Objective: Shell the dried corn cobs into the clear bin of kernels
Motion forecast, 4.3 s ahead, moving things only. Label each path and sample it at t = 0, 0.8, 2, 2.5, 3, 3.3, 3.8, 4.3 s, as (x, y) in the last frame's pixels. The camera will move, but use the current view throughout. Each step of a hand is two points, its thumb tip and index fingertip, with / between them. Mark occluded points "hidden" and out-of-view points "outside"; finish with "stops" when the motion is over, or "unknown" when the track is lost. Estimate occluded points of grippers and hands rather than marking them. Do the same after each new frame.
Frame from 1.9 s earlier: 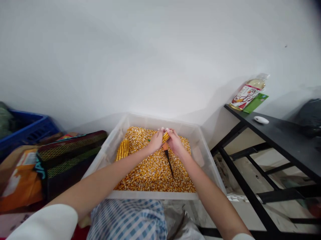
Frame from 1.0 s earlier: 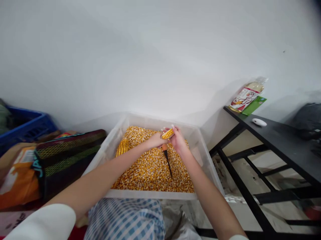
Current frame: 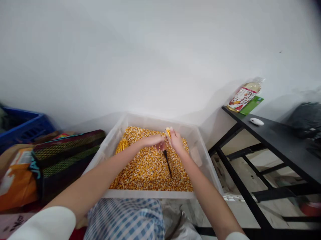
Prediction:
small corn cob with pale core: (168, 133) (164, 141) (161, 139) stops
left hand: (164, 143)/(164, 149) (163, 130)/(162, 139) (161, 126)/(159, 136) (159, 126)/(159, 136) (160, 126)/(159, 137) (157, 124)/(156, 132) (158, 125)/(156, 134) (159, 126)/(157, 134)
right hand: (170, 129)/(167, 135) (164, 130)/(163, 135) (161, 131)/(158, 138) (161, 131)/(157, 140) (167, 129)/(158, 140) (162, 130)/(156, 138) (163, 130)/(158, 140) (165, 132)/(158, 139)

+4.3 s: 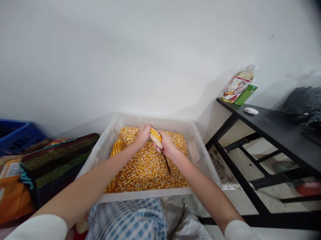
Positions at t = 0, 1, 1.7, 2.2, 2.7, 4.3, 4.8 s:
small corn cob with pale core: (156, 137) (153, 137) (151, 134) (150, 136) (149, 134) (152, 135) (148, 134)
left hand: (152, 124)/(151, 132) (151, 122)/(149, 131) (147, 121)/(147, 128) (147, 123)/(147, 129) (145, 123)/(145, 128) (152, 121)/(152, 127) (144, 119)/(144, 125)

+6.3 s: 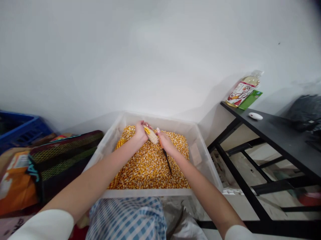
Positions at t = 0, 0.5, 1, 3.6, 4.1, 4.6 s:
small corn cob with pale core: (151, 135) (152, 136) (163, 129) (164, 136) stops
left hand: (145, 121)/(144, 125) (147, 120)/(147, 125) (163, 124)/(163, 128) unknown
right hand: (158, 130)/(153, 136) (157, 137)/(156, 132) (157, 135)/(159, 130) (169, 128)/(168, 128) (164, 129)/(167, 128) (169, 125)/(168, 127)

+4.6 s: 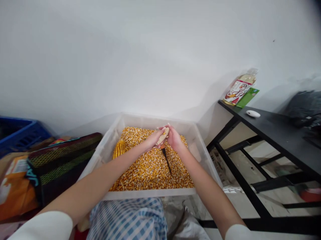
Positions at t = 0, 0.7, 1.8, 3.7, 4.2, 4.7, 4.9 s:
small corn cob with pale core: (163, 136) (163, 136) (161, 129) (112, 134) hidden hidden hidden
large yellow corn cob: (119, 151) (119, 151) (119, 151) (119, 151) (119, 151) (116, 168) (117, 168)
left hand: (166, 128)/(166, 138) (162, 126)/(167, 138) (162, 134)/(159, 123) (111, 143)/(107, 139) unknown
right hand: (167, 125)/(166, 128) (163, 130)/(167, 128) (170, 124)/(165, 127) (161, 140)/(160, 140) (161, 148)/(164, 146) (163, 149)/(165, 151) (158, 147)/(161, 149)

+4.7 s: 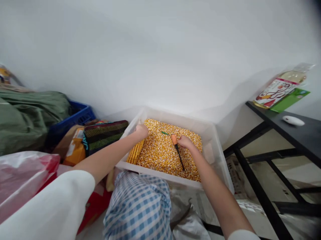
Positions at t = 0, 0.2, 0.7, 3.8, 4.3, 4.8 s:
large yellow corn cob: (136, 148) (137, 148) (164, 128) (159, 131) stops
orange and black screwdriver: (177, 147) (177, 147) (185, 133) (173, 130) (174, 130) (168, 133)
left hand: (150, 134)/(149, 134) (150, 136)/(147, 134) (167, 117)/(165, 117) (158, 111)/(161, 117) unknown
right hand: (176, 142)/(178, 144) (172, 139)/(175, 142) (191, 118)/(187, 123) (177, 121)/(179, 122) (177, 119)/(180, 122) (168, 124)/(173, 125)

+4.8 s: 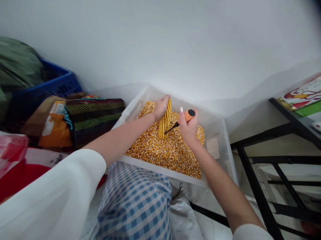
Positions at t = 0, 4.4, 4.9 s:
orange and black screwdriver: (178, 123) (166, 115) (168, 122)
right hand: (181, 112)/(185, 115) (164, 97)/(167, 100) (167, 105)/(169, 110)

